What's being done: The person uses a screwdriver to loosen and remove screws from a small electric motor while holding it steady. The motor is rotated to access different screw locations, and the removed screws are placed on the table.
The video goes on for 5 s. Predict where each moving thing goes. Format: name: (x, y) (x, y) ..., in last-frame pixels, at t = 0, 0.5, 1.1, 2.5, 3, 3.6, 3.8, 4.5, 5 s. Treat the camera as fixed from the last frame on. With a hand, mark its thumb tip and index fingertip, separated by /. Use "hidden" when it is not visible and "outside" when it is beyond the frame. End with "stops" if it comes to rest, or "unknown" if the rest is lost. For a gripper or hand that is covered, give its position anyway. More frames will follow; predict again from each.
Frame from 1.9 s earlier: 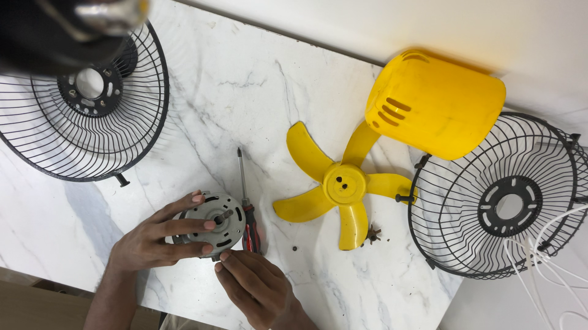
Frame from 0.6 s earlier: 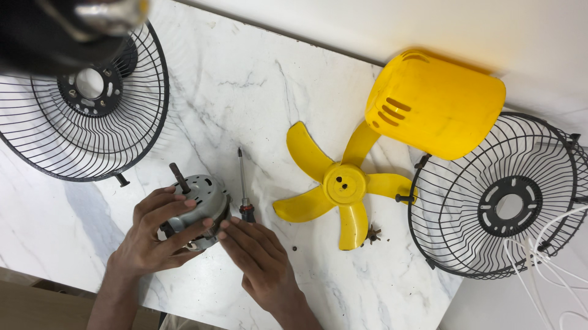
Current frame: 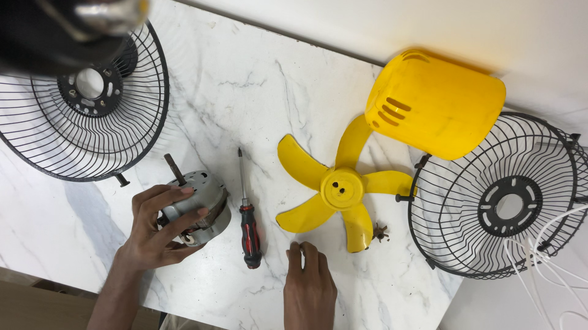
grey metal electric motor: (195, 208) (195, 206) (199, 210) (205, 216) stops
small dark metal nut: (300, 248) hidden hidden (231, 239) (233, 240) hidden hidden hidden hidden
left hand: (212, 238)/(202, 211) (211, 234)/(201, 208) (216, 240)/(212, 222) (224, 241)/(221, 235) (227, 237)/(225, 238) stops
right hand: (294, 261)/(295, 245) (292, 270)/(291, 247) (251, 263)/(250, 251) (229, 248)/(246, 248) (231, 246)/(245, 248) (238, 244)/(246, 242) (229, 244)/(239, 242) (232, 240)/(238, 232) (234, 241)/(238, 234)

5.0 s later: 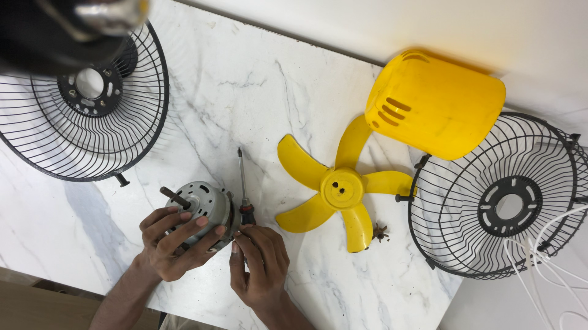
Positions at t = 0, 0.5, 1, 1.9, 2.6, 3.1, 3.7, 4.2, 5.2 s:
grey metal electric motor: (204, 217) (204, 216) (204, 217) (207, 202) (206, 206) (205, 210) (204, 204) stops
red and black screwdriver: (246, 211) (246, 211) (246, 211) (246, 211) (249, 211) (280, 221) (235, 242) (251, 238) (256, 230)
left hand: (226, 237)/(222, 236) (226, 239)/(222, 235) (226, 236)/(223, 238) (207, 231)/(216, 231) (212, 243)/(213, 237) (206, 247)/(205, 232) (192, 233)/(192, 210) (181, 226)/(191, 210) (196, 232)/(169, 187)
right hand: (233, 242)/(238, 235) (227, 246)/(239, 232) (244, 238)/(244, 231) (228, 240)/(239, 214) (253, 229)/(261, 211) (281, 237)/(297, 219) (241, 250)/(249, 231) (256, 247)/(266, 227) (262, 239)/(273, 222)

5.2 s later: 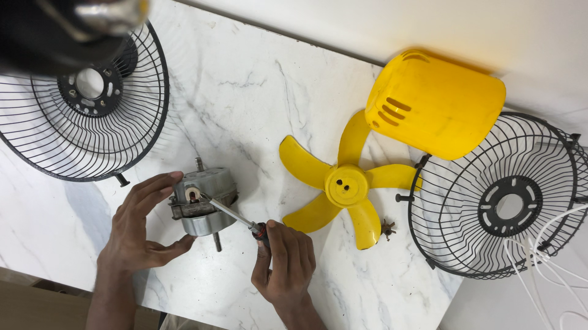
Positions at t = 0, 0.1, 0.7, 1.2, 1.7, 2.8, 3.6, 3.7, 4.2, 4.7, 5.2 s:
grey metal electric motor: (205, 202) (202, 202) (198, 198) (204, 204) (214, 194) stops
red and black screwdriver: (256, 229) (257, 228) (255, 227) (255, 231) (253, 243) (267, 239) (298, 238) (293, 240) stops
left hand: (196, 231)/(169, 187) (185, 230)/(164, 187) (171, 228)/(174, 178) (188, 231)/(172, 180) (221, 241)/(175, 204) (215, 224)/(201, 200) (200, 226)/(191, 220) (199, 227)/(191, 221) (201, 225)/(193, 215) (196, 223)/(191, 224) (198, 220)/(193, 220)
right hand: (262, 238)/(273, 221) (262, 238)/(273, 221) (260, 236)/(269, 219) (260, 239)/(272, 223) (253, 245)/(260, 236) (276, 238)/(278, 232) (313, 247)/(301, 229) (309, 242)/(298, 231) (307, 243)/(296, 230) (299, 239)/(295, 229) (301, 239)/(294, 228)

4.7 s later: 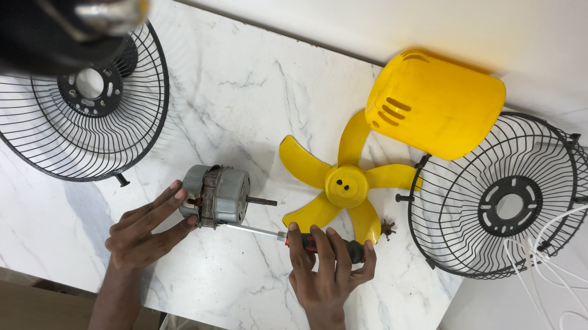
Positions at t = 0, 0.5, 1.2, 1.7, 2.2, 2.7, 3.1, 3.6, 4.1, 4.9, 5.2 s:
grey metal electric motor: (216, 195) (216, 195) (213, 193) (213, 193) (216, 194) (200, 185) stops
red and black screwdriver: (289, 238) (288, 238) (279, 224) (278, 230) (290, 225) (265, 212) (285, 233) (276, 232) stops
left hand: (195, 223)/(190, 224) (198, 220)/(192, 220) (186, 216)/(183, 221) (188, 218)/(187, 223) (197, 213)/(186, 220) (185, 204)/(171, 207) (189, 207)/(176, 208) (187, 209)/(180, 211) (186, 208)/(180, 210) stops
right hand: (299, 238)/(295, 229) (300, 238)/(293, 228) (284, 242)/(300, 221) (295, 251)/(314, 236) (303, 247)/(314, 238) (266, 244)/(284, 231) (318, 259)/(342, 233) (311, 250)/(335, 233) (315, 252)/(336, 229) (306, 253)/(324, 228) (306, 254)/(322, 228)

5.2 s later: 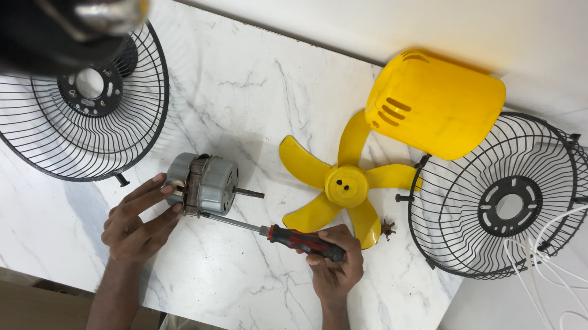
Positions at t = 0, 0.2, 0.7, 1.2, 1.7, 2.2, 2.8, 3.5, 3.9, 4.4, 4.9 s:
grey metal electric motor: (202, 184) (202, 184) (195, 182) (180, 174) (182, 178) (186, 185) (185, 187) (183, 183) (186, 185) (183, 183) (186, 187)
red and black screwdriver: (273, 233) (273, 230) (266, 220) (252, 208) (252, 218) (257, 221) (254, 222) (252, 223) (253, 227) (248, 228) (259, 227)
left hand: (185, 206)/(179, 209) (183, 205)/(179, 209) (179, 203)/(169, 204) (162, 199)/(153, 198) (164, 201)/(153, 198) (171, 209)/(158, 207) (163, 204)/(156, 212) (161, 199)/(156, 206) (163, 201)/(160, 208) (155, 197)/(151, 204) (168, 208)/(164, 217)
right hand: (307, 255)/(323, 228) (307, 253)/(322, 236) (303, 230)/(323, 215) (289, 216)/(307, 199) (289, 235)/(304, 213) (296, 234)/(312, 212) (295, 231)/(309, 211) (289, 240)/(307, 221) (291, 248)/(308, 229) (279, 244)/(299, 223) (290, 236)/(315, 216)

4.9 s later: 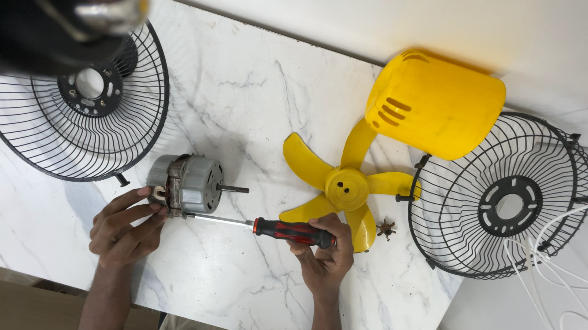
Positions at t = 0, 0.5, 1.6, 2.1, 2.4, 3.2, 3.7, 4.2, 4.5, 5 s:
left hand: (168, 207)/(163, 215) (161, 203)/(157, 213) (164, 203)/(158, 214) (164, 204)/(158, 212) (160, 201)/(156, 210) (154, 199)/(152, 209) (162, 204)/(159, 213) stops
right hand: (289, 235)/(314, 216) (295, 248)/(310, 230) (295, 247)/(311, 227) (288, 248)/(306, 227) (282, 246)/(302, 228) (277, 244)/(297, 225) (301, 241)/(309, 223) (298, 236)/(308, 222) (293, 252)/(308, 229) (281, 244)/(302, 218)

